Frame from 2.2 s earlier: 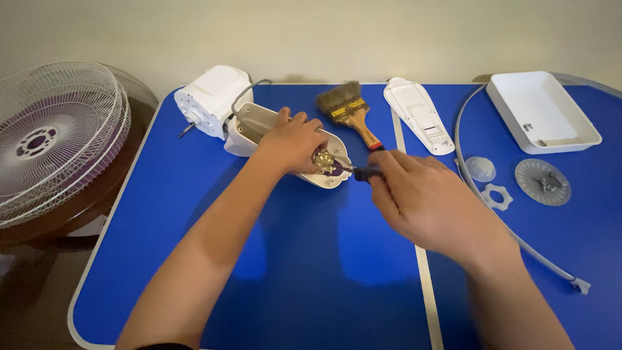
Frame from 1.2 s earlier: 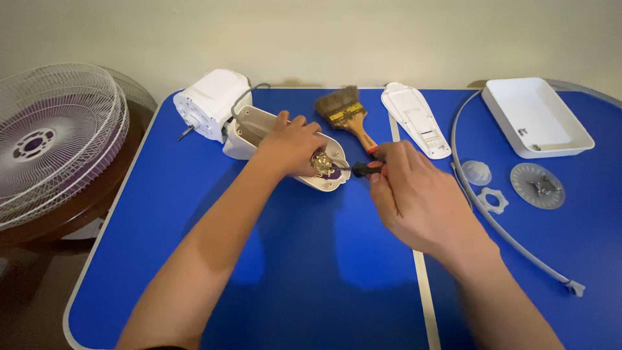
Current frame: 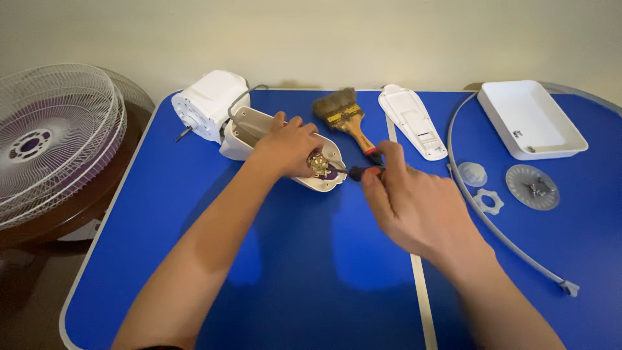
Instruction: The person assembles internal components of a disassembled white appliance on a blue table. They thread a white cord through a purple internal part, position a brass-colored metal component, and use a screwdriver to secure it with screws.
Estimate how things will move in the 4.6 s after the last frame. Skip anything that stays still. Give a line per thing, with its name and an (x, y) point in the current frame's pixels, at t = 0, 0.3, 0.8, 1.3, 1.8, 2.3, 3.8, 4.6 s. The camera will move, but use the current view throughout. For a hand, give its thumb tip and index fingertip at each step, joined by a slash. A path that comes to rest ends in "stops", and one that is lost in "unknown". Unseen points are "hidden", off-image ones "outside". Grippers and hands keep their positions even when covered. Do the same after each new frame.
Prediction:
right hand: (371, 176)/(384, 158) (360, 180)/(381, 172) (371, 171)/(382, 161) (365, 170)/(389, 169) (354, 166)/(377, 168) (363, 168)/(377, 155) (364, 189)/(372, 170) (352, 187)/(372, 177)

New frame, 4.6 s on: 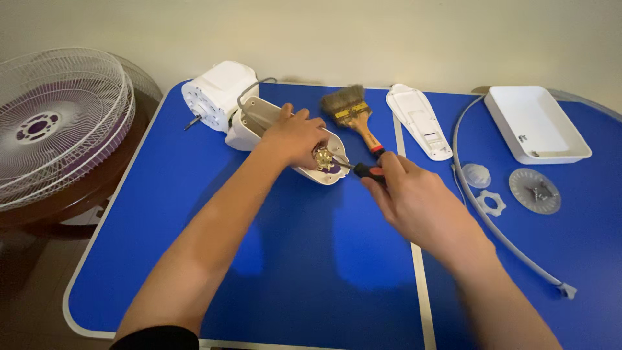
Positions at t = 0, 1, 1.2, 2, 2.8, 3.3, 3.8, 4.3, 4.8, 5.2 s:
screwdriver with black and red handle: (363, 170) (407, 148) (416, 146) (403, 160) stops
right hand: (364, 183)/(385, 174) (430, 148)/(435, 143) (431, 155)/(440, 146) (453, 153)/(451, 149) (443, 153)/(447, 153) (447, 152)/(450, 149) (383, 138)/(386, 132) (332, 157)/(330, 147) (324, 165)/(320, 158) (324, 166)/(319, 161)

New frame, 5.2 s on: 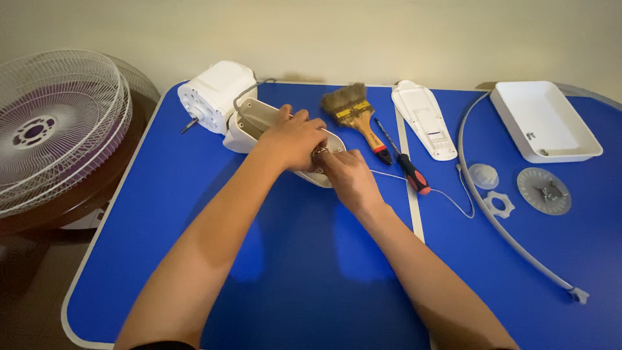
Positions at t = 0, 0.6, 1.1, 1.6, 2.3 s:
screwdriver with black and red handle: (403, 160) (403, 160) (403, 160) (403, 160) (421, 136)
right hand: (323, 166)/(319, 161) (325, 168)/(318, 160) (326, 165)/(323, 157) (399, 170)/(420, 155) (445, 148)/(448, 141)

